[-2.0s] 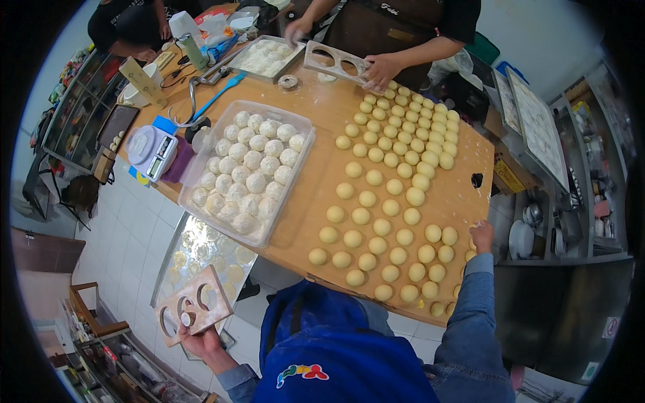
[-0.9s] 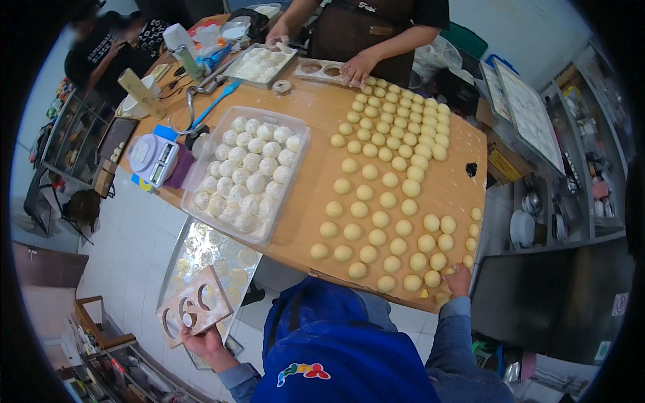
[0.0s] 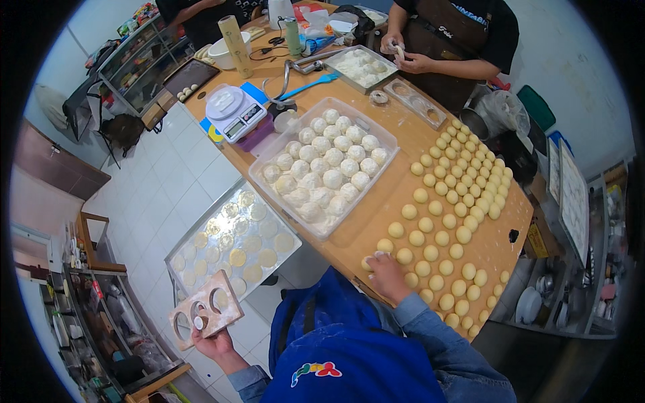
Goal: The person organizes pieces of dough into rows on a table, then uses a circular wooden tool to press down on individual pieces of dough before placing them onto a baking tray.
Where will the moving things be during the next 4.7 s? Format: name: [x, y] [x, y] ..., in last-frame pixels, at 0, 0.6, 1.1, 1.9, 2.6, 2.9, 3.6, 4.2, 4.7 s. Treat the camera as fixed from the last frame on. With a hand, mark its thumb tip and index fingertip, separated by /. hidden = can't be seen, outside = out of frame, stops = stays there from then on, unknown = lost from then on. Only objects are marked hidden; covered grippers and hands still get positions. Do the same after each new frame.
three-hole wooden mold: [206, 309] [203, 303] [205, 292] [219, 282] [216, 277] [209, 285] [208, 294] [221, 278] [225, 272]
round wooden press: [200, 322] [196, 316] [197, 304] [209, 291] [206, 289] [201, 296] [201, 306] [211, 288] [214, 283]
yellow dough ball: [368, 263] [367, 262] [383, 263] [480, 304] stops
yellow dough ball: [384, 246] [384, 246] [384, 246] [384, 246] [384, 246] [384, 246] [381, 246] [445, 255] [489, 287]
left hand: [194, 324]/[196, 306] [191, 318]/[194, 301] [192, 307]/[195, 290] [204, 294]/[209, 277] [199, 292]/[206, 273] [196, 299]/[200, 282] [195, 309]/[199, 292] [206, 291]/[211, 274] [208, 284]/[215, 268]
right hand: [371, 275]/[368, 260] [368, 271]/[362, 260] [381, 267]/[381, 259] [477, 303]/[481, 302] [474, 278]/[482, 272] [387, 262]/[389, 249] [378, 251]/[376, 239] [441, 258]/[445, 252] [487, 284]/[490, 282]

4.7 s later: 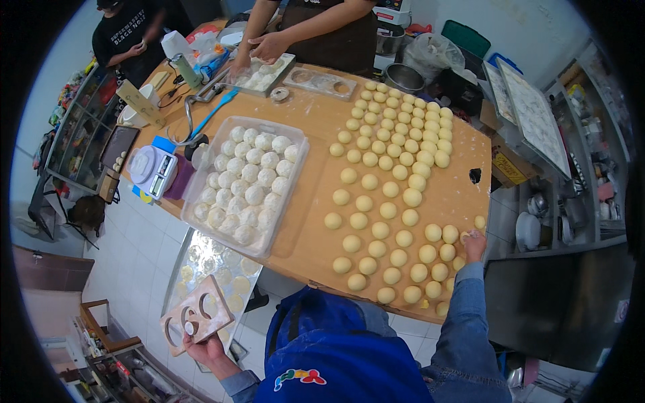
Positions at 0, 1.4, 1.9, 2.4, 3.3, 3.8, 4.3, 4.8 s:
three-hole wooden mold: [195, 315] [194, 342] [196, 330] [194, 327] [195, 332] [195, 334] [195, 346] [193, 342]
round wooden press: [190, 327] [192, 355] [193, 343] [190, 340] [191, 344] [192, 347] [193, 359] [191, 355]
yellow dough ball: [333, 221] [333, 219] [465, 210] [465, 213] [464, 219] stops
yellow dough ball: [341, 196] [341, 196] [341, 196] [341, 196] [341, 196] [341, 196] [338, 198] [411, 195]
left hand: [185, 331]/[187, 315] [189, 359]/[187, 342] [188, 347]/[188, 330] [186, 345]/[186, 328] unknown
right hand: [464, 235]/[466, 232] [337, 221]/[336, 214] [460, 208]/[464, 205] [458, 209]/[464, 205] [343, 200]/[337, 193] [355, 202]/[351, 187] [337, 201]/[336, 197] [411, 193]/[413, 188]

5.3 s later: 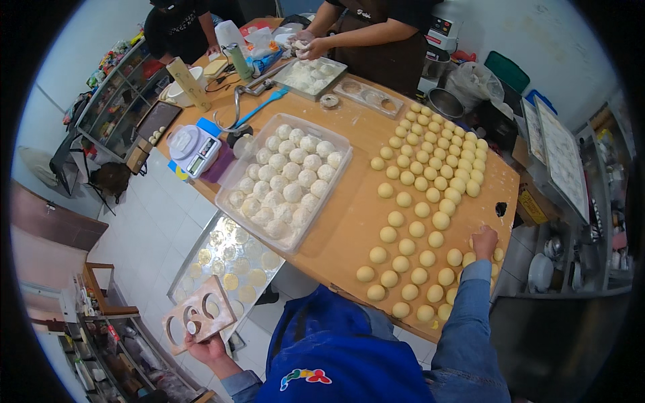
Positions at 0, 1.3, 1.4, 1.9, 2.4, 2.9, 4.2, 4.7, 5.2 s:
three-hole wooden mold: [199, 314] [176, 324] [177, 322] [193, 299] [255, 252] [322, 246] [331, 235] stops
round wooden press: [192, 326] [174, 334] [175, 331] [190, 305] [253, 263] [262, 271] [247, 278] [223, 296] [211, 324]
left hand: [189, 330]/[189, 313] [170, 338]/[169, 324] [170, 335]/[169, 322] [182, 312]/[182, 296] [242, 261]/[255, 251] [252, 256]/[266, 257] [236, 267]/[248, 263] [212, 289]/[220, 281] [199, 323]/[203, 314]
right hand: [473, 234]/[479, 231] [316, 229]/[324, 215] [316, 229]/[325, 215] [303, 239]/[305, 228] [283, 256]/[285, 247] [338, 259]/[336, 259] [326, 231]/[328, 227] [287, 225]/[286, 219] [349, 157]/[349, 151]

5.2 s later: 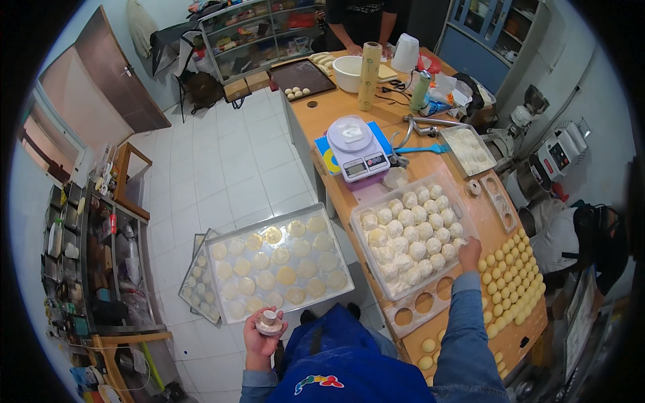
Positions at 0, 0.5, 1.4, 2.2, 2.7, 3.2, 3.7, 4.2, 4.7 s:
round wooden press: [268, 322] [273, 322] [273, 317] [273, 319] [276, 319] [275, 319] [275, 315] [289, 301] [299, 298]
floured white dough ball: [459, 244] [459, 244] [459, 244] [459, 244] [459, 244] [459, 244] [456, 241] [437, 296] [420, 302]
left hand: [254, 315]/[265, 308] [259, 314]/[269, 307] [259, 309]/[271, 303] [259, 310]/[271, 306] [264, 311]/[275, 306] [263, 310]/[274, 305] [262, 306]/[274, 302] [279, 291]/[290, 288] [292, 287]/[302, 285]
right hand: [462, 244]/[463, 239] [459, 244]/[462, 238] [453, 247]/[457, 238] [454, 245]/[457, 236] [454, 246]/[456, 238] [454, 243]/[459, 236] [459, 237]/[465, 233] [442, 293]/[444, 287] [421, 302]/[424, 296]

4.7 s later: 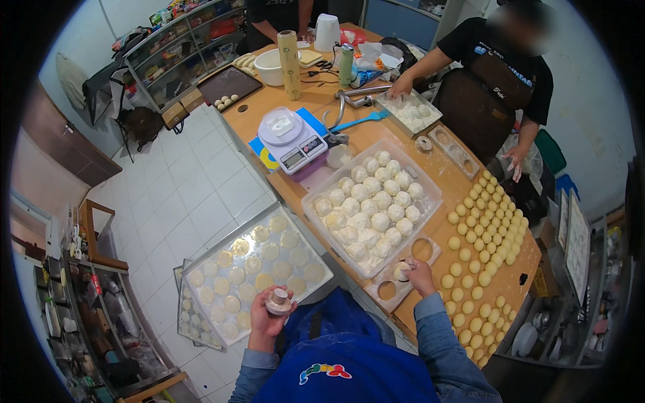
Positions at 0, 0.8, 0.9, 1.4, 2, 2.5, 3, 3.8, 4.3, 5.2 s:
round wooden press: [278, 301] [392, 294] [398, 294] [403, 270] [403, 271] [404, 269] [438, 271] [403, 270] [400, 270] [414, 272]
left hand: [267, 292]/[277, 287] [388, 273]/[401, 280] [391, 274]/[403, 281] [381, 302]/[377, 288] [374, 292]/[361, 290] [375, 290]/[364, 289] [380, 292]/[368, 286] [375, 289]/[366, 282] stops
right hand: [403, 270]/[405, 263] [398, 301]/[400, 287] [404, 300]/[406, 286] [405, 278]/[409, 265] [404, 277]/[410, 265] [405, 273]/[408, 265] [436, 274]/[442, 267] [406, 275]/[412, 264] [401, 277]/[406, 268] [416, 276]/[422, 267]

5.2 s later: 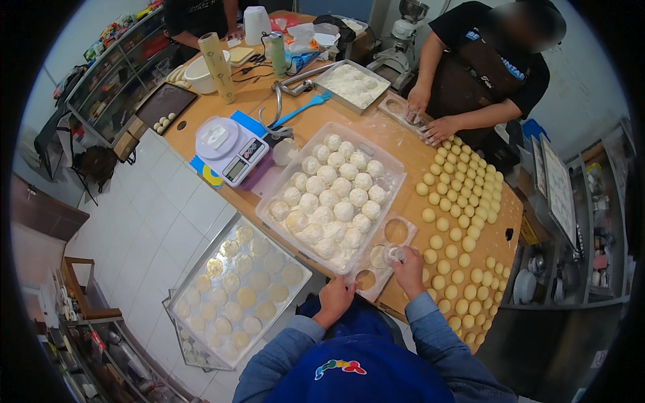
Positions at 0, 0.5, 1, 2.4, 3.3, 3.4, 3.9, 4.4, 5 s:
round wooden press: [393, 255] [380, 256] [382, 256] [381, 254] [399, 251] [413, 253] [407, 268] [414, 256] [427, 247]
left hand: [355, 283]/[344, 275] [356, 284]/[345, 275] [358, 283]/[344, 278] [358, 283]/[345, 281] [357, 284]/[342, 276] [360, 286]/[339, 280] [360, 281]/[337, 279] [356, 281]/[337, 279] [346, 273]/[354, 279]
right hand: [397, 259]/[400, 248] [384, 263]/[386, 250] [385, 261]/[388, 252] [383, 260]/[386, 251] [400, 257]/[403, 247] [412, 257]/[416, 247] [408, 273]/[413, 262] [415, 262]/[421, 251] [423, 253]/[429, 242]

